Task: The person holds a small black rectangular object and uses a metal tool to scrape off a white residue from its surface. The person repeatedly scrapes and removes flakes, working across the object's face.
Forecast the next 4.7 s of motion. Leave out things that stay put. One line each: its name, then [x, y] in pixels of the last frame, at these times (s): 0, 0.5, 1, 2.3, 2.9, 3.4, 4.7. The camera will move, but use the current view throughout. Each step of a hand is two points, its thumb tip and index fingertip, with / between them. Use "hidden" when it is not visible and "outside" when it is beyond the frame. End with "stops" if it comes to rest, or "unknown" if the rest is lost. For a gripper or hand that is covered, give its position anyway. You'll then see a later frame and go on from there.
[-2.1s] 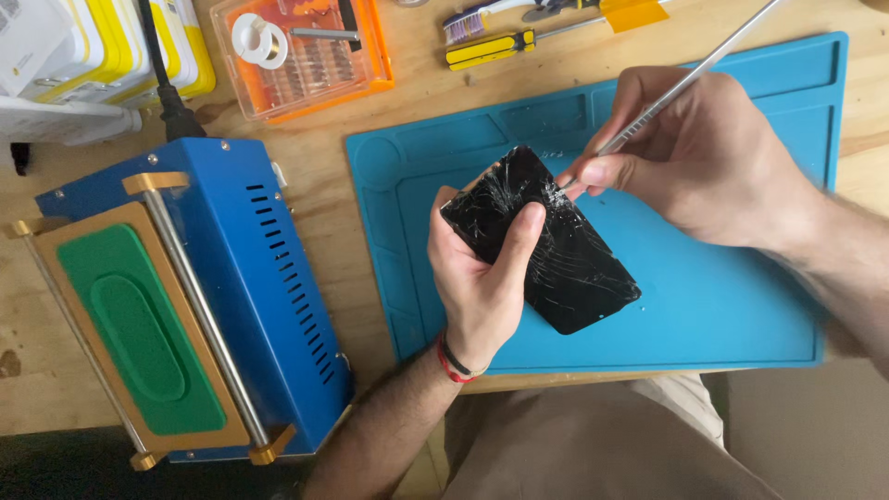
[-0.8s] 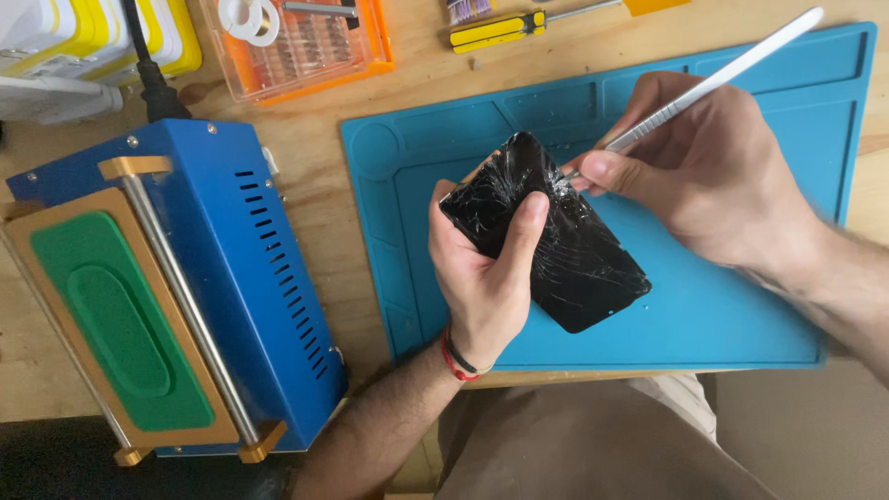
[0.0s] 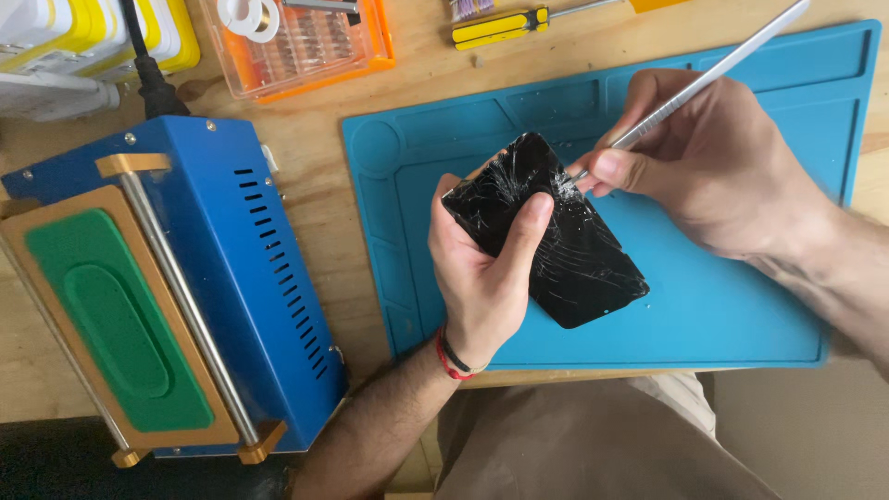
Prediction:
cracked black phone screen: [546, 232] [547, 228] [557, 221] [537, 242] [510, 237] stops
metal scalpel: [689, 93] [692, 96] [707, 108] [708, 101] [676, 83] [677, 91] [671, 100]
left hand: [541, 200]/[508, 186] [536, 197]/[505, 191] [547, 197]/[514, 186] [536, 211]/[495, 200] [517, 188]/[481, 189] [512, 186]/[477, 193] [514, 189]/[482, 172]
right hand: [591, 160]/[625, 154] [594, 152]/[618, 154] [602, 147]/[635, 145] [600, 176]/[622, 162] [583, 173]/[615, 152] [580, 156]/[620, 138] [581, 169]/[621, 144]

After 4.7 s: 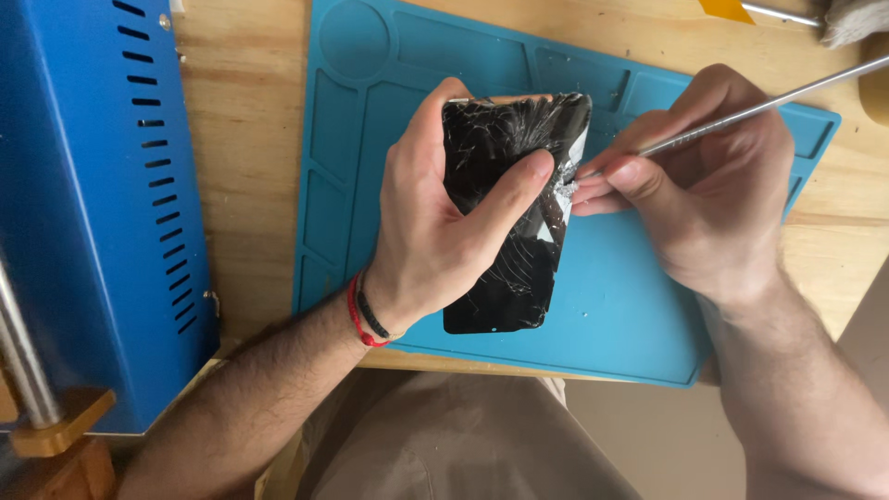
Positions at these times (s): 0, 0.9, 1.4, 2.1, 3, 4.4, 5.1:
cracked black phone screen: [508, 214] [513, 222] [482, 187] [461, 178] [466, 185] [507, 196] [507, 193]
metal scalpel: [733, 118] [711, 114] [778, 152] [656, 218] [784, 114] [734, 174] [688, 157]
left hand: [546, 158]/[503, 125] [554, 172]/[514, 147] [503, 125]/[459, 112] [487, 119]/[447, 128] [487, 116]/[459, 119] [537, 144]/[505, 133] [536, 141]/[502, 126]
right hand: [609, 162]/[650, 149] [604, 189]/[643, 162] [640, 114]/[677, 118] [607, 146]/[604, 153] [667, 88]/[681, 96] [631, 170]/[647, 166] [624, 165]/[645, 159]

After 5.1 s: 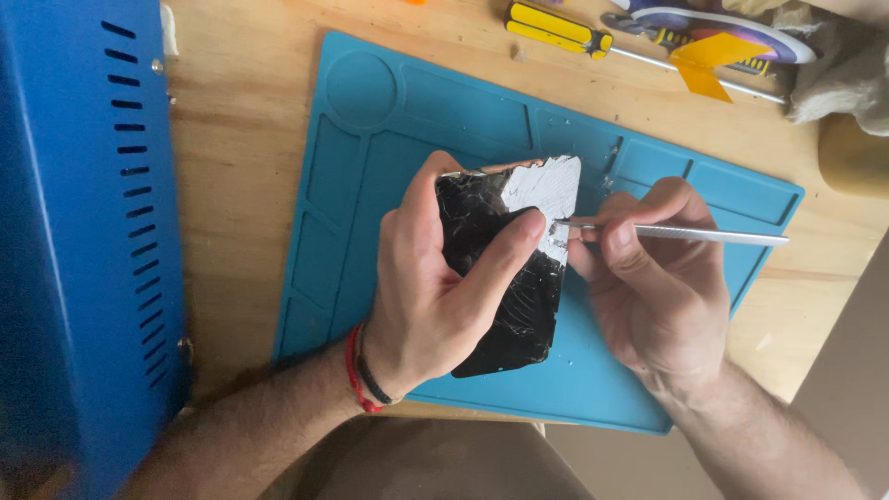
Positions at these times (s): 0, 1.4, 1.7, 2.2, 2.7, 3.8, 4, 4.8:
cracked black phone screen: [506, 264] [510, 260] [517, 264] [532, 273] [523, 271] [522, 273] [518, 276] [515, 274]
metal scalpel: [672, 232] [661, 228] [668, 230] [686, 233] [708, 236] [685, 220] [681, 218] [737, 259]
left hand: [536, 219]/[501, 198] [537, 216]/[493, 204] [540, 216]/[493, 203] [555, 217]/[503, 207] [546, 218]/[506, 197] [550, 225]/[512, 196] [550, 225]/[517, 194] [544, 216]/[516, 188]
right hand: [613, 234]/[632, 229] [611, 228]/[630, 230] [611, 227]/[628, 231] [614, 225]/[628, 228] [611, 234]/[633, 236] [613, 235]/[629, 224] [614, 238]/[631, 224] [634, 247]/[646, 249]

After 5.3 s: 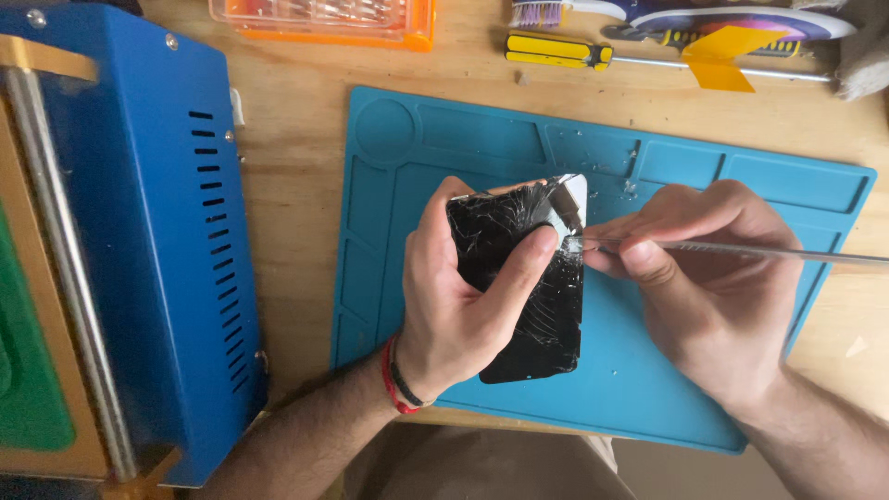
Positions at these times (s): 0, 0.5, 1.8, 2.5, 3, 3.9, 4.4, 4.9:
metal scalpel: [736, 249] [735, 212] [723, 205] [722, 207] [693, 225] [680, 243] stops
left hand: [548, 235]/[506, 228] [561, 254]/[500, 240] [560, 258]/[508, 229] [551, 256]/[495, 250] [553, 264]/[493, 260] [553, 265]/[480, 270] [556, 270]/[496, 260] [554, 266]/[491, 262]
right hand: [630, 248]/[648, 246] [631, 251]/[655, 242] [629, 260]/[643, 246] [630, 251]/[648, 236] [630, 262]/[653, 245] [627, 263]/[650, 254] [630, 267]/[650, 254] [634, 268]/[647, 253]

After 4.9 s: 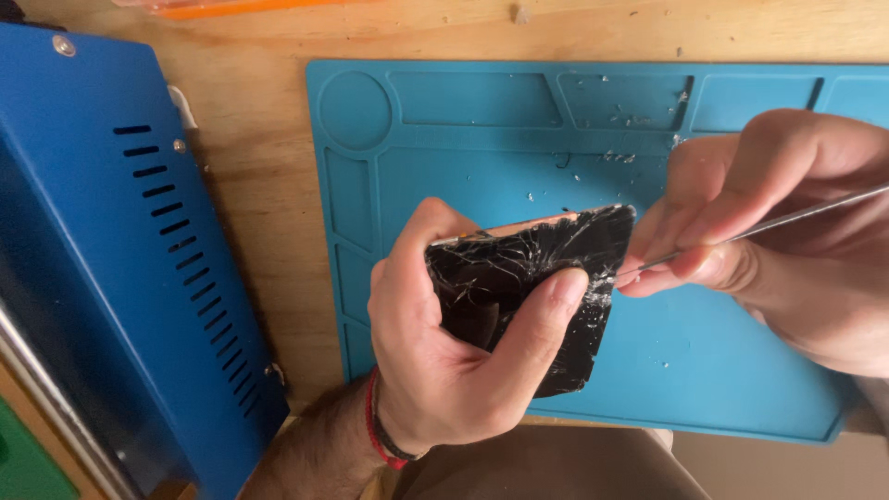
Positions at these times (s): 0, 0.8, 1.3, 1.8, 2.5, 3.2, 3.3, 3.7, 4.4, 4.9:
cracked black phone screen: [531, 300] [523, 293] [531, 285] [528, 289] [531, 285] [535, 285] [534, 286] [526, 304] [519, 315] [521, 321]
metal scalpel: [771, 224] [769, 211] [778, 207] [773, 210] [778, 215] [780, 209] [789, 210] [794, 226] [788, 231] [778, 228]
left hand: [572, 280]/[490, 274] [560, 271]/[485, 272] [564, 273]/[488, 262] [562, 275]/[486, 262] [564, 272]/[488, 258] [569, 266]/[488, 264] [566, 263]/[499, 250] [568, 270]/[508, 254] [568, 285]/[474, 273] [572, 301]/[492, 271]
right hand: [690, 268]/[709, 245] [681, 252]/[700, 230] [677, 253]/[697, 236] [684, 250]/[704, 234] [684, 258]/[711, 230] [691, 247]/[709, 224] [700, 246]/[723, 228] [686, 265]/[714, 244] [680, 269]/[719, 248] [677, 278]/[707, 255]

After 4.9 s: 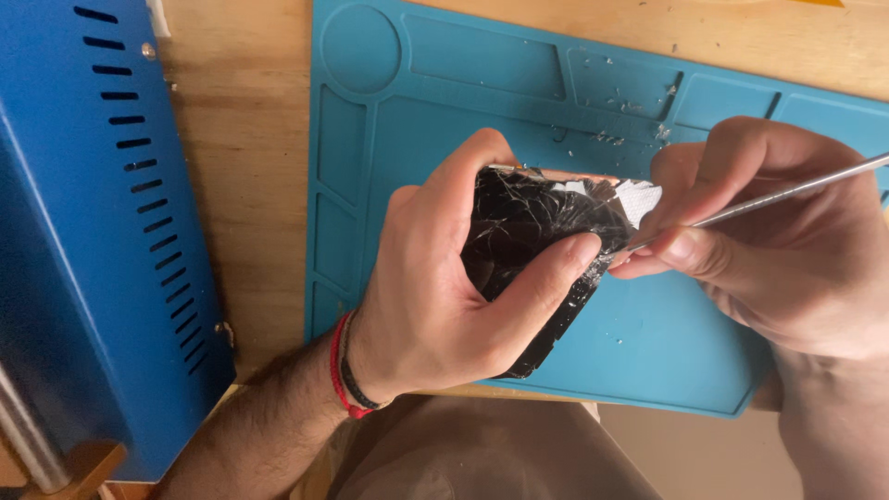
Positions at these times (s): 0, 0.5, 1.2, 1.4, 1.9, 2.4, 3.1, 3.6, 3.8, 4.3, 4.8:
cracked black phone screen: [536, 267] [537, 270] [534, 259] [535, 260] [543, 263] [545, 279] [518, 256] [517, 267] [516, 269] [527, 285] [522, 286]
metal scalpel: [757, 203] [773, 207] [774, 196] [768, 197] [763, 198] [773, 199] outside outside outside outside [881, 167]
left hand: [591, 247]/[509, 219] [593, 241]/[523, 216] [586, 229]/[506, 203] [588, 229]/[508, 206] [596, 243]/[515, 209] [601, 258]/[525, 235] [575, 197]/[508, 176] [580, 201]/[505, 160] [582, 202]/[502, 146] [597, 228]/[524, 180] [585, 225]/[519, 178]
right hand: [666, 244]/[692, 227] [668, 253]/[702, 237] [677, 232]/[707, 215] [661, 227]/[699, 223] [664, 241]/[695, 229] [634, 271]/[672, 269] [721, 203]/[732, 188] [759, 183]/[783, 169] [784, 202]/[803, 179] [771, 231]/[798, 211] [698, 217]/[709, 179]

